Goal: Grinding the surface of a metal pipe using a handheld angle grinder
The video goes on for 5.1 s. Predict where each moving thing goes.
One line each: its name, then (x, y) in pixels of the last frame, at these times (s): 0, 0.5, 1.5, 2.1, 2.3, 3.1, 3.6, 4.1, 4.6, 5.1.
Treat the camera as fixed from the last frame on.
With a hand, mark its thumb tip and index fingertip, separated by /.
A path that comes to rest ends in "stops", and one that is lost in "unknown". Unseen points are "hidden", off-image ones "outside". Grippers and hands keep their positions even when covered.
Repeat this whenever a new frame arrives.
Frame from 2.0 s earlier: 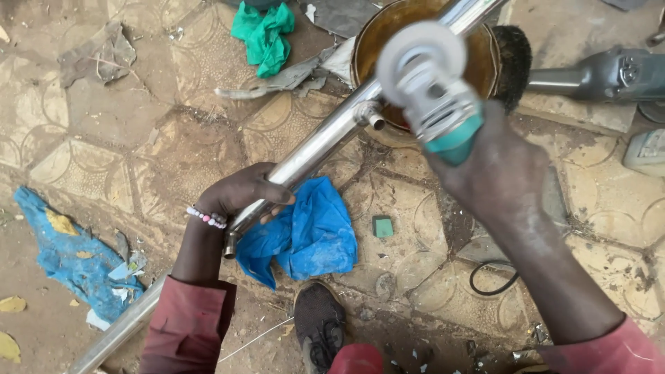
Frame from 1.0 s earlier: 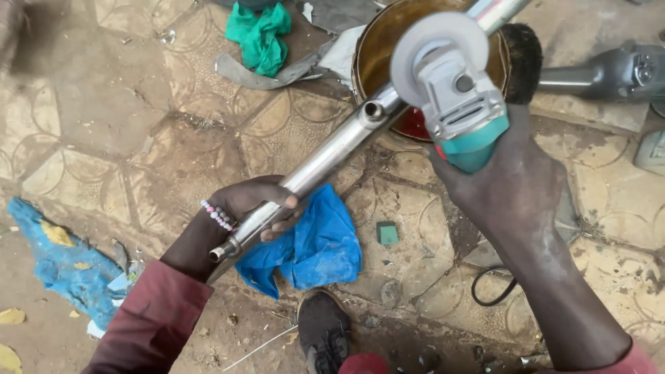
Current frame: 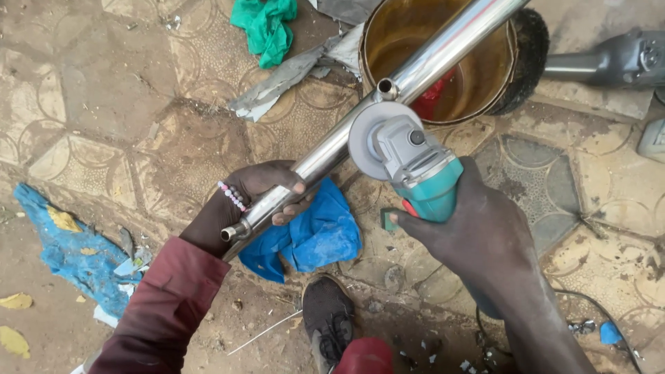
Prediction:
shiny steel pipe with stubs: (332, 149) (336, 143) (343, 141) (341, 137) (342, 140) (343, 139) (336, 141) (348, 134) (346, 121) (347, 124)
teal angle grinder: (426, 182) (441, 177) (536, 51) (502, 71) (599, 5) outside (607, 116) (487, 133) (499, 94) outside
left hand: (301, 192)/(304, 201) (301, 192)/(306, 199) (300, 194)/(308, 203) (299, 192)/(305, 202) (301, 194)/(306, 203) (301, 192)/(313, 196) (299, 196)/(282, 187) (318, 196)/(308, 179) (333, 181)/(319, 165) (325, 185)/(310, 177)
right hand: (393, 215)/(448, 180) (417, 215)/(465, 175) (493, 85)/(576, 45) (478, 126)/(532, 75) (535, 73)/(606, 40) (600, 17)/outside (547, 126)/(587, 98) (438, 144)/(484, 123) (450, 111)/(501, 85) (553, 3)/outside

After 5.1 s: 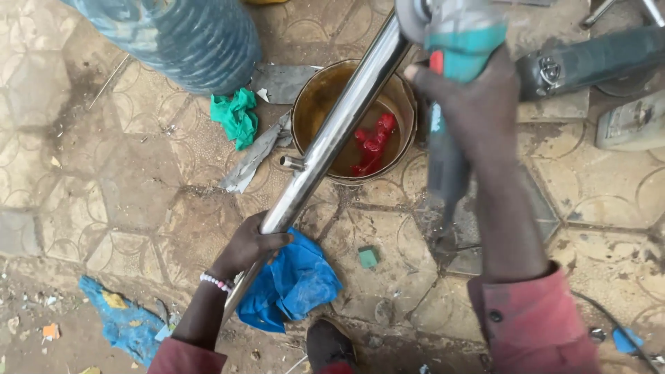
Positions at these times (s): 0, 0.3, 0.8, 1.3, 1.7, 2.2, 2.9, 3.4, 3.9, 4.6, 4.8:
shiny steel pipe with stubs: (303, 185) (296, 189) (280, 202) (278, 196) (281, 187) (274, 202) (287, 179) (289, 180) (297, 180) stops
teal angle grinder: (462, 52) (359, 172) (345, 188) (350, 183) (357, 151) (327, 203) (385, 126) (436, 61) (381, 121) (378, 128) (430, 89)
left hand: (293, 240)/(281, 234) (291, 239)/(278, 236) (285, 233)/(277, 232) (282, 232)/(277, 230) (282, 228)/(269, 236) (279, 226)/(267, 233) (280, 227)/(269, 233) (283, 225)/(268, 230) (287, 228)/(274, 227) (288, 231)/(270, 235) (283, 230)/(269, 234)
right hand: (408, 77)/(466, 45) (331, 193)/(377, 156) (307, 211)/(354, 179) (314, 212)/(358, 184) (317, 175)/(368, 139) (295, 220)/(337, 191) (343, 165)/(387, 129) (383, 94)/(443, 59) (337, 157)/(385, 111) (333, 162)/(397, 112) (371, 122)/(438, 89)

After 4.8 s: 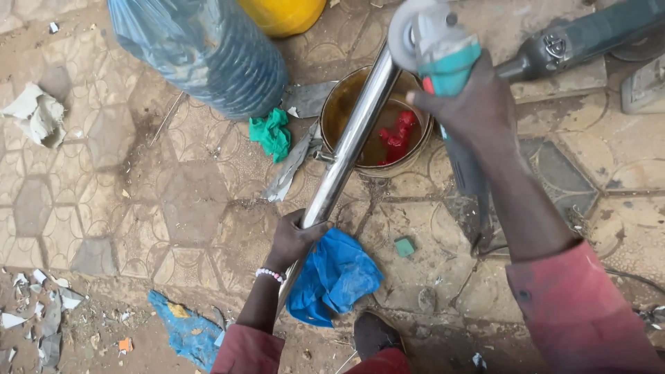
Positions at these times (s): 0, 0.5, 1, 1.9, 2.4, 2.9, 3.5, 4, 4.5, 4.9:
shiny steel pipe with stubs: (336, 177) (323, 183) (319, 190) (307, 196) (345, 205) (353, 197) (357, 208) (357, 206) (348, 219) (346, 222)
teal angle grinder: (452, 71) (389, 147) (370, 174) (362, 224) (386, 200) (405, 184) (386, 197) (394, 200) (380, 222) (379, 225)
left hand: (329, 224)/(317, 229) (321, 222)/(314, 229) (318, 222)/(314, 225) (306, 233)/(287, 234) (344, 230)/(329, 230) (351, 231)/(328, 231) (360, 230)/(335, 224) (361, 231)/(335, 219) (356, 231)/(334, 221) (356, 228)/(335, 224)
right hand: (402, 108)/(459, 71) (358, 173)/(395, 145) (343, 192)/(385, 164) (339, 247)/(374, 213) (350, 224)/(395, 186) (371, 219)/(420, 174) (365, 232)/(408, 187) (364, 236)/(417, 189) (356, 251)/(403, 206) (352, 254)/(391, 212)

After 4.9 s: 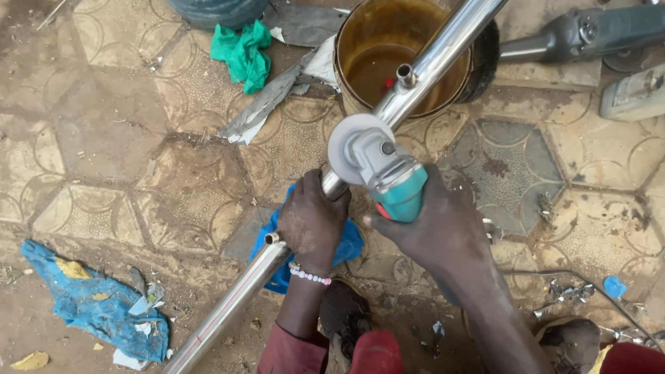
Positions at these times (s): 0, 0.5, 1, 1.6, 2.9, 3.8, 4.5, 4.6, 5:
shiny steel pipe with stubs: (335, 182) (344, 163) (350, 155) (345, 156) (349, 165) (340, 177) (335, 177) stops
teal angle grinder: (398, 187) (424, 170) (465, 145) (441, 149) (445, 157) (409, 178) (403, 185) (409, 183) (409, 183)
right hand: (364, 217)/(409, 174) (383, 203)/(432, 165) (421, 177)/(483, 135) (397, 172)/(459, 132) (405, 199)/(458, 147) (370, 209)/(419, 168) (367, 214)/(419, 171) (368, 209)/(416, 165) (370, 211)/(417, 175)

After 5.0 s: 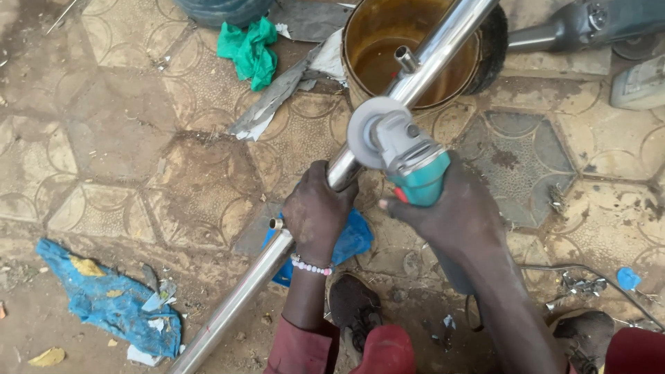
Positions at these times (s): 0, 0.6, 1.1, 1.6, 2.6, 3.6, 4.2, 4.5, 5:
shiny steel pipe with stubs: (344, 166) (351, 152) (358, 148) (361, 140) (347, 133) (353, 139) (346, 139) (346, 133) (343, 126)
teal angle grinder: (421, 173) (440, 151) (570, 44) (518, 53) (514, 62) (476, 91) (455, 98) (452, 109) (441, 99)
left hand: (356, 187)/(329, 176) (353, 187)/(326, 177) (351, 189)/(324, 174) (348, 186)/(323, 184) (346, 180)/(323, 175) (349, 181)/(318, 188) (344, 181)/(322, 174) (344, 178)/(326, 178) (335, 175)/(319, 180)
right hand: (382, 202)/(428, 166) (394, 177)/(441, 144) (506, 14)/outside (459, 81)/(526, 34) (453, 80)/(498, 54) (426, 120)/(475, 83) (413, 120)/(454, 102) (402, 133)/(443, 106) (397, 122)/(440, 97)

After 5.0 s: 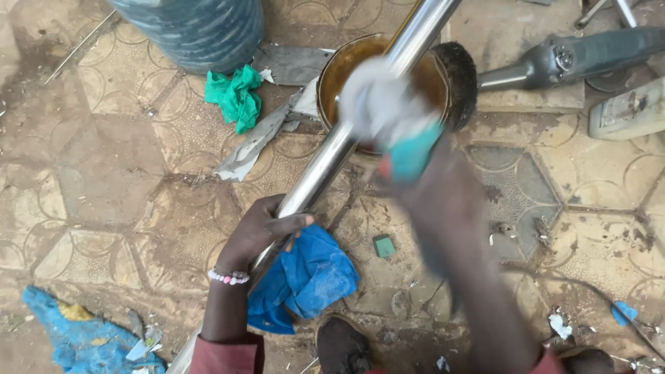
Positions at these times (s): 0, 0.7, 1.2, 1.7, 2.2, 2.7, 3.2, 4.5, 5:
shiny steel pipe with stubs: (320, 171) (324, 164) (318, 171) (303, 176) (285, 197) (293, 197) (313, 174) (287, 171) (329, 173)
teal angle grinder: (410, 149) (511, 39) (433, 107) (387, 166) (349, 203) (353, 185) (502, 78) (411, 181) (434, 147)
left hand: (313, 220)/(299, 225) (312, 220)/(302, 220) (310, 224)/(283, 215) (301, 223)/(280, 221) (299, 222)/(272, 223) (303, 221)/(281, 220) (303, 223)/(281, 220) (272, 228)/(258, 224) (324, 224)/(313, 217)
right hand: (368, 172)/(410, 145) (446, 56)/(503, 20) (379, 144)/(442, 95) (346, 196)/(388, 162) (318, 226)/(361, 185) (328, 213)/(366, 175) (424, 59)/(482, 49) (363, 205)/(397, 173) (383, 177)/(433, 140)

